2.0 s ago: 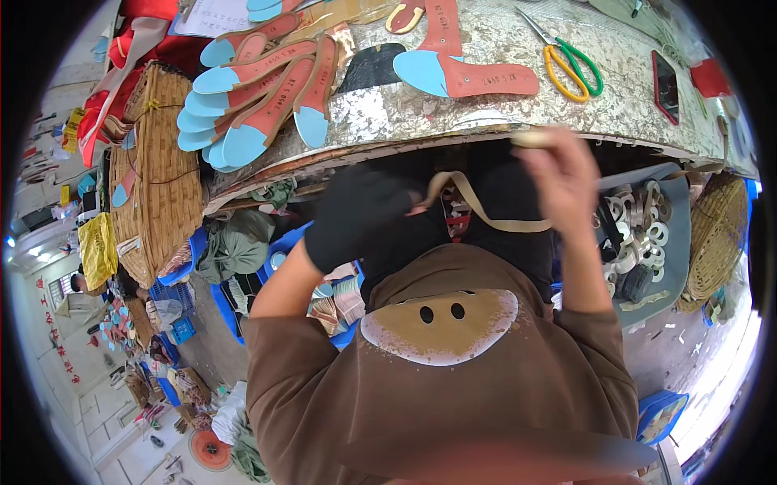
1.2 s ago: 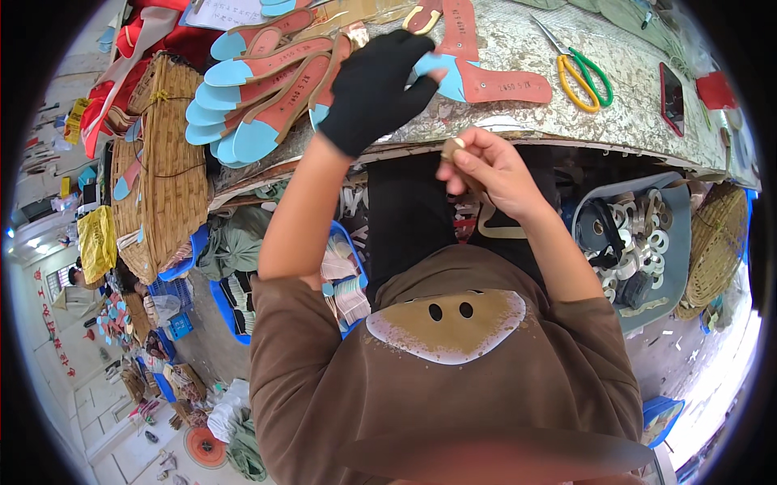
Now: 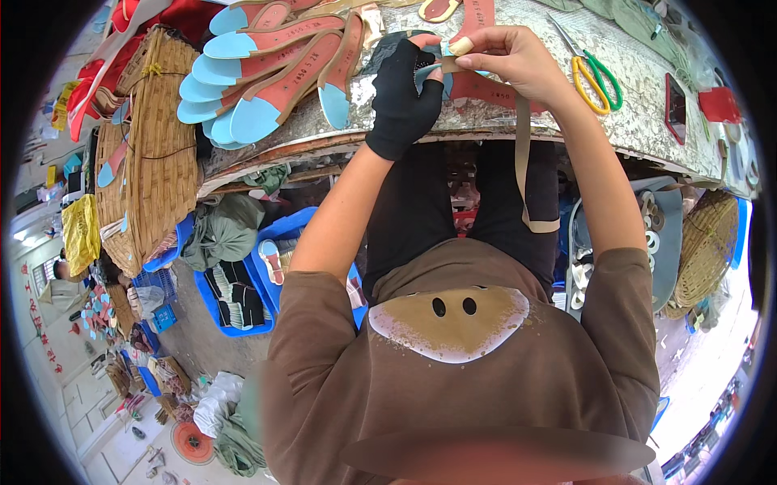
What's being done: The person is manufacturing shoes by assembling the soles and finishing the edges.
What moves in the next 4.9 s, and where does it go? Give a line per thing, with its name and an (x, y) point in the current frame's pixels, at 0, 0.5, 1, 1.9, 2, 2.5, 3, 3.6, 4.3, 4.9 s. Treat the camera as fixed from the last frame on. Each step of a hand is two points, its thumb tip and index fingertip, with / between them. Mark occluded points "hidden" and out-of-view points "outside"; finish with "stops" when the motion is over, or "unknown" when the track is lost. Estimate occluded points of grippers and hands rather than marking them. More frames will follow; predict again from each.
red insole with blue toe: (474, 87) (474, 88) (480, 89) (486, 93) (486, 94) (481, 95) (459, 157) (396, 184) (415, 185) (438, 180)
tan edging strip: (522, 152) (518, 157) (530, 139) (564, 151) (565, 152) (567, 154) (526, 141) (507, 149) (477, 146) (467, 147)
left hand: (440, 70)/(438, 42) (447, 71)/(445, 66) (446, 60)/(441, 58) (482, 88)/(490, 88) (487, 91)/(495, 90) (522, 108)/(505, 101) (472, 150)/(464, 147) (435, 181)/(424, 165) (419, 166)/(424, 153) (443, 139)/(449, 125)
right hand: (462, 62)/(458, 54) (465, 58)/(467, 52) (480, 74)/(481, 67) (529, 86)/(536, 82) (530, 87)/(536, 83) (541, 96)/(550, 94) (563, 144)/(554, 135) (544, 130)/(539, 119) (511, 152)/(507, 141) (464, 152)/(473, 145)

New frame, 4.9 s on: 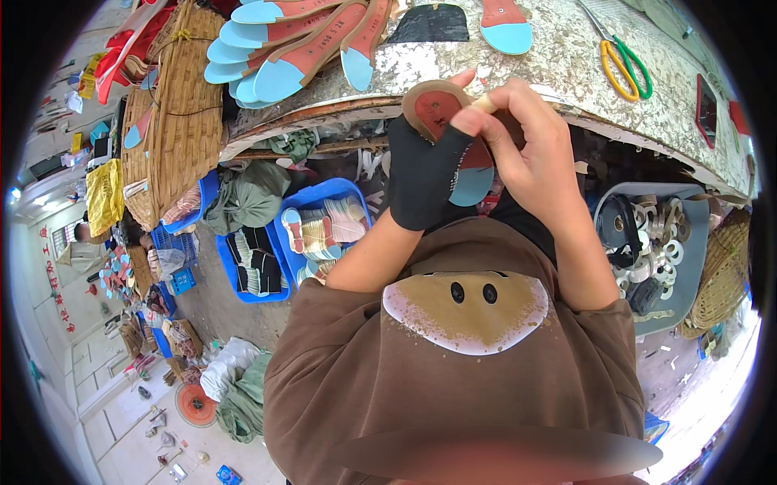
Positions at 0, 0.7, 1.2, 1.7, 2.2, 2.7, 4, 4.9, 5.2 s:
red insole with blue toe: (452, 139) (453, 147) (416, 149) (434, 135) (331, 148) (366, 114) (397, 201) (435, 133) (464, 128)
tan edging strip: (483, 109) (484, 145) (486, 146) (504, 152) (484, 198) (492, 182) (526, 187) stops
scissors with yellow and green handles: (617, 53) (617, 53) (617, 53) (617, 53) (617, 53) (624, 81) (505, 203) (608, 68) (608, 68)
left hand: (457, 97)/(466, 88) (461, 108)/(469, 116) (462, 137)/(459, 121) (482, 141)/(498, 139) (330, 143)/(365, 151) (381, 94)/(405, 109) (458, 177)/(444, 151) (452, 116)/(449, 115) (446, 99)/(457, 91)
right hand: (480, 114)/(490, 108) (491, 157)/(501, 152) (500, 150)/(491, 135) (514, 152)/(509, 136) (588, 122)/(594, 102) (636, 103)/(642, 69) (499, 241)/(494, 199) (502, 149)/(500, 151) (494, 160)/(505, 166)

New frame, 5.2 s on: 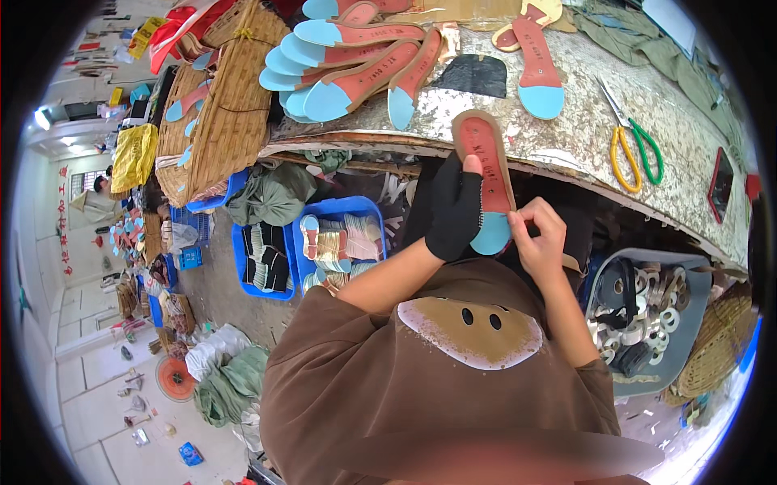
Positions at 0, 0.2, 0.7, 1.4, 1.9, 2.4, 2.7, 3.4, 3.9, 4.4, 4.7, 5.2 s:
red insole with blue toe: (484, 179) (423, 89) (411, 69) stops
red insole with blue toe: (537, 65) (537, 65) (542, 72) (508, 106) (508, 106) (508, 106) (508, 106) (508, 106) (522, 111) (529, 120) stops
tan edging strip: (527, 241) (527, 241) (544, 251) (543, 254) (535, 236) (528, 237) (525, 239) (562, 230) (533, 223) (554, 179) (559, 177) (573, 179)
left hand: (471, 154)/(484, 146) (438, 86)/(430, 80) (495, 231)/(501, 212) (519, 249)/(514, 235) (518, 236)/(513, 232) (493, 234)/(487, 231) (469, 236)/(465, 233) (500, 201)/(494, 184) (487, 104)/(482, 86) (506, 100)/(504, 70) (507, 99)/(503, 67) (510, 98)/(511, 93)
right hand: (506, 213)/(516, 219) (521, 192)/(529, 183) (546, 117)/(539, 97) (562, 224)/(563, 212) (554, 232)/(561, 241) (570, 237)/(583, 247) (584, 239)/(595, 250) (492, 207)/(496, 195) (539, 181)/(530, 171) (520, 88)/(520, 80) (525, 90)/(523, 82) (540, 96)/(543, 91)

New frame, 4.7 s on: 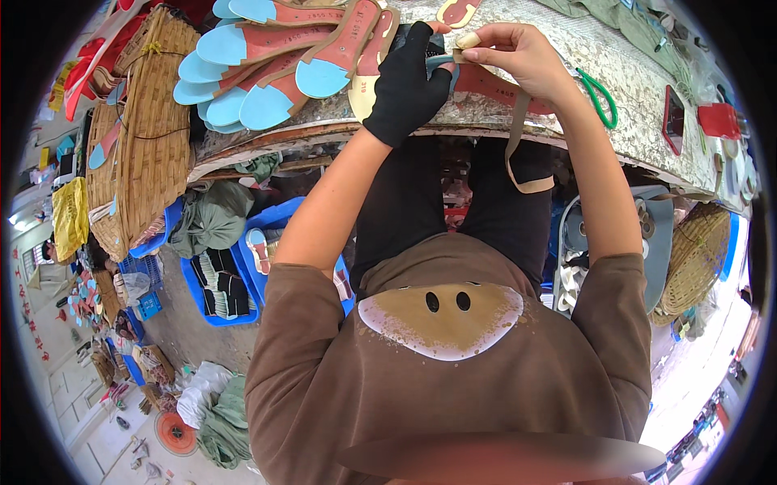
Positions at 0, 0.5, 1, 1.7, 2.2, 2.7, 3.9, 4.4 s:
red insole with blue toe: (480, 82) (483, 84) (478, 82) (493, 93) (484, 91) (451, 149) (394, 168) (431, 169)
tan edging strip: (515, 136) (529, 136) (528, 146) (550, 159) (553, 160) (526, 139) (472, 155) (493, 152)
left hand: (451, 63)/(445, 31) (453, 62)/(454, 57) (465, 62)/(472, 58) (489, 89)/(496, 89) (520, 104)/(507, 96) (481, 157)/(469, 143) (437, 171)/(435, 150) (444, 160)/(441, 148)
right hand: (468, 52)/(464, 45) (485, 57)/(486, 51) (487, 63)/(494, 59) (524, 87)/(534, 81) (542, 96)/(549, 92) (547, 143)/(552, 146) (490, 148)/(509, 170) (520, 157)/(518, 149)

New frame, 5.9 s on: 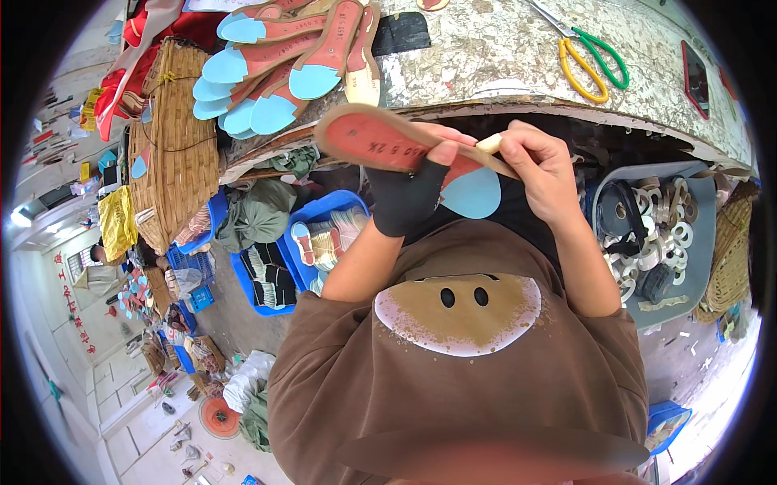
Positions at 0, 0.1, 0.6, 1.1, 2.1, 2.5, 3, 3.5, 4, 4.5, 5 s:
red insole with blue toe: (410, 155) (396, 158) (441, 265) (468, 273) (389, 198) (410, 198) (404, 161) (419, 147) (438, 128) (422, 123) (427, 143)
tan edging strip: (495, 164) (490, 165) (477, 197) (494, 204) (477, 182) (460, 169) (484, 150) (510, 174) (530, 172) (519, 163) (522, 161)
scissors with yellow and green handles: (580, 50) (580, 50) (580, 50) (580, 50) (580, 50) (580, 50) (580, 50) (580, 50) (580, 50) (578, 77) (508, 217)
left hand: (450, 146)/(450, 132) (438, 148)/(437, 133) (488, 275)/(460, 204) (498, 284)/(457, 262) (429, 183)/(450, 185) (465, 176)/(448, 153) (451, 145)/(466, 137) (450, 165)/(462, 159) (470, 141)/(471, 136) (450, 118)/(457, 121) (457, 129)/(455, 123)
right hand: (491, 150)/(482, 147) (493, 153)/(479, 137) (478, 197)/(483, 185) (483, 226)/(495, 187) (478, 174)/(469, 164) (469, 174)/(472, 168) (487, 148)/(479, 145) (533, 150)/(524, 146) (599, 130)/(606, 116) (603, 105)/(604, 75) (491, 257)/(502, 198)

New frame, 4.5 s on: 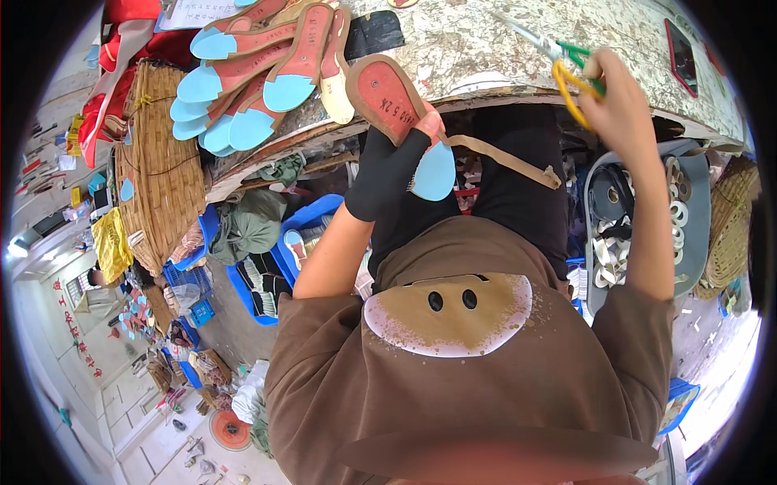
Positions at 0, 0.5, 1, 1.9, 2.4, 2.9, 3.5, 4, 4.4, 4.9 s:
red insole with blue toe: (302, 58) (302, 58) (302, 58) (302, 58) (302, 58) (302, 58) (302, 83) (319, 85) (301, 103) (267, 44)
red insole with blue toe: (402, 124) (409, 143) (461, 224) (408, 160) (277, 64) stops
red insole with blue toe: (336, 64) (336, 64) (336, 64) (336, 64) (336, 64) (343, 49) (254, 127) (271, 111) (282, 105) (298, 97)
tan edging strip: (504, 158) (507, 155) (518, 162) (526, 173) (492, 163) (401, 210) (363, 213) stops
scissors with yellow and green handles: (561, 63) (498, 213) (495, 209) (541, 13) stops
left hand: (429, 117)/(437, 118) (438, 126)/(436, 121) (464, 187)/(464, 172) (430, 152)/(425, 145) (237, 42)/(217, 45) (381, 107)/(369, 75) (299, 110)/(280, 96) (289, 132)/(287, 122) (308, 120)/(291, 94) (298, 121)/(266, 102)
right hand: (588, 90)/(587, 59) (483, 254)/(491, 193) (480, 242)/(492, 187) (450, 178)/(462, 180) (500, 167)/(500, 141) (432, 214)/(423, 180) (362, 67)/(309, 50) (358, 82)/(313, 59) (335, 107)/(290, 73) (297, 45)/(283, 31)

